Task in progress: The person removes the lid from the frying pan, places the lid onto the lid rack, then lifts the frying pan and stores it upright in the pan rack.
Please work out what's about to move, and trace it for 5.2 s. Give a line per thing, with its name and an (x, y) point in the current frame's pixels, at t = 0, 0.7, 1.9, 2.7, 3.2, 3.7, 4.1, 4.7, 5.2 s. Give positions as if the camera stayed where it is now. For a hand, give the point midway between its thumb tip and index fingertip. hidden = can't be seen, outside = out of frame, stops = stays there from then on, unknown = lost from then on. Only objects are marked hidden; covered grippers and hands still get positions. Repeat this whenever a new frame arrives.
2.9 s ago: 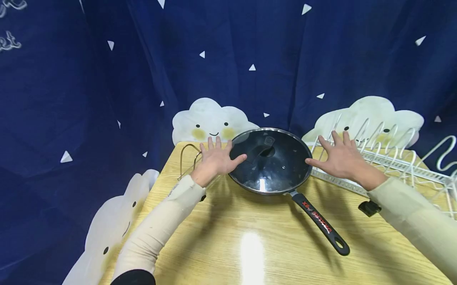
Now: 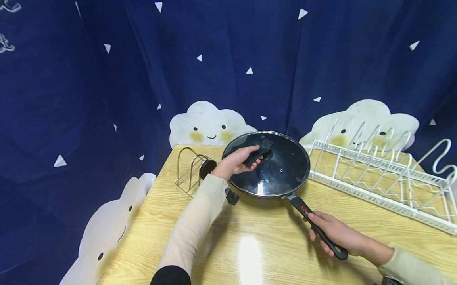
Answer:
glass lid with black handle: (266, 163) (265, 163) (267, 162) (267, 163) (267, 164) (266, 163) (266, 163) (262, 160) (261, 151)

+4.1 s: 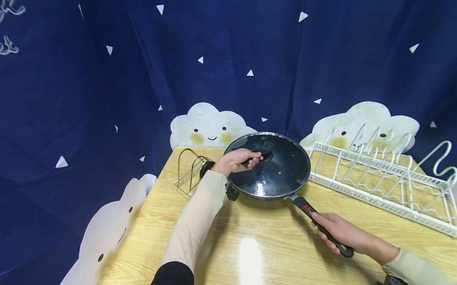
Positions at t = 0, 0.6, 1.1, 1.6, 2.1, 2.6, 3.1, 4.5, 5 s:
glass lid with black handle: (266, 165) (262, 161) (261, 153) (257, 137) (247, 122) (231, 109) (209, 105) (169, 121) (167, 125)
left hand: (263, 156) (262, 156) (263, 152) (260, 146) (254, 141) (241, 138) (225, 135) (189, 149) (185, 153)
right hand: (313, 221) (313, 222) (313, 220) (312, 217) (312, 203) (295, 187) (269, 183) (218, 167) (211, 168)

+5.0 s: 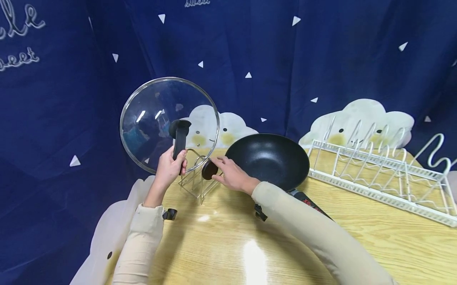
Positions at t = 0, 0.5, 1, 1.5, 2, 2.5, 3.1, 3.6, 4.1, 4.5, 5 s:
glass lid with black handle: (170, 127) (173, 129) (175, 132) (179, 135) (182, 139) (183, 144) (183, 144) (184, 146) (186, 150) (187, 151) (190, 153)
left hand: (188, 153) (191, 156) (192, 158) (193, 160) (194, 163) (195, 165) (197, 165) (200, 167) (202, 170) stops

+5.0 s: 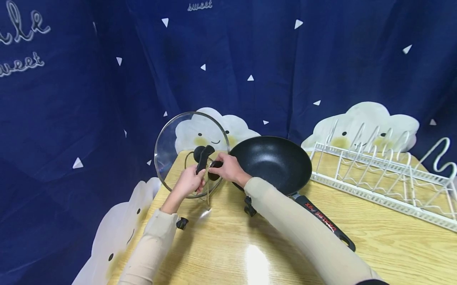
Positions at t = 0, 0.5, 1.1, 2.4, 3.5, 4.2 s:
left hand: (207, 172) (207, 173) (206, 175) (206, 175) (219, 157) (251, 176)
right hand: (215, 167) (214, 167) (215, 167) (215, 167) (243, 159) (284, 174)

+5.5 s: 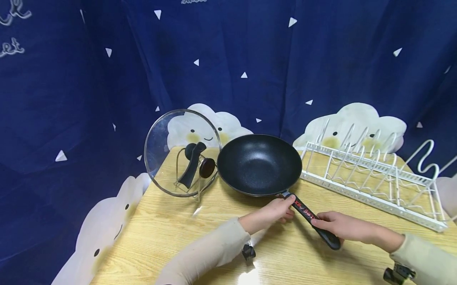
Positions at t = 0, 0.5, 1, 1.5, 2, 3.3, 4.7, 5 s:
left hand: (296, 203) (297, 200) (297, 196) (294, 196) (291, 195) (278, 191) (272, 191) (272, 190)
right hand: (315, 225) (314, 226) (311, 225) (305, 227) (298, 224) (270, 223) (254, 224) (256, 224)

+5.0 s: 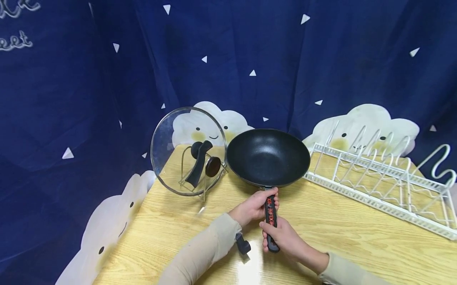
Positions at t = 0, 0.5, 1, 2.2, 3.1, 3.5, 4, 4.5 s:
black frying pan: (268, 159) (273, 146) (275, 137) (278, 115) (310, 99) (329, 98) (344, 101) (346, 106)
left hand: (279, 192) (284, 185) (283, 179) (294, 182) (316, 181) (332, 181) (344, 184) (350, 190)
right hand: (263, 227) (266, 223) (268, 223) (275, 218) (293, 215) (306, 216) (314, 218) (322, 221)

